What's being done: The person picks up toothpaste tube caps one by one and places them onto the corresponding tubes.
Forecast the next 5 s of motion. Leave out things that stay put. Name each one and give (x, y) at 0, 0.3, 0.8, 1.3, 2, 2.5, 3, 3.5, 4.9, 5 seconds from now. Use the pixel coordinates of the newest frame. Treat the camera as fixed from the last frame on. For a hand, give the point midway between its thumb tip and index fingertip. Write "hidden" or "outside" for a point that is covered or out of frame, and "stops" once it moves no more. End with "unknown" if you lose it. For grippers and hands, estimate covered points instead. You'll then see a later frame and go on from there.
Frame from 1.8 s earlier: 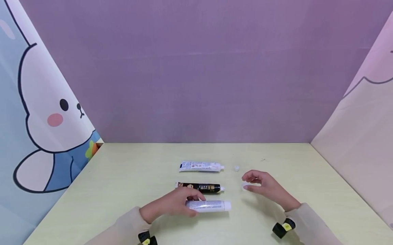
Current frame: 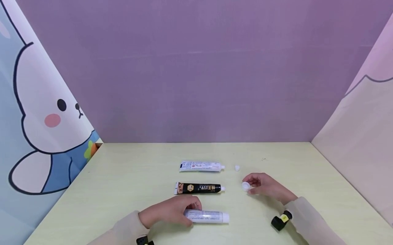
left hand: (195, 220) (195, 220) (195, 220) (194, 221) (194, 202) (198, 190) (201, 186) (201, 190) (197, 192) (196, 192)

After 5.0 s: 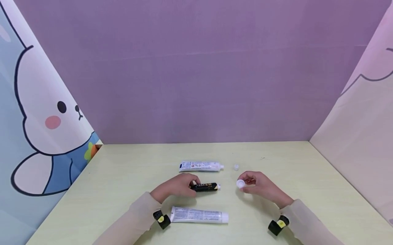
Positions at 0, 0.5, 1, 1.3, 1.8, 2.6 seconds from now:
black and gold toothpaste tube: (200, 187) (198, 182) (202, 180) (206, 181) (209, 183) (209, 184)
left hand: (196, 191) (197, 186) (201, 185) (205, 185) (209, 187) (209, 188)
right hand: (239, 187) (237, 185) (233, 184) (232, 183) (231, 184) (229, 186)

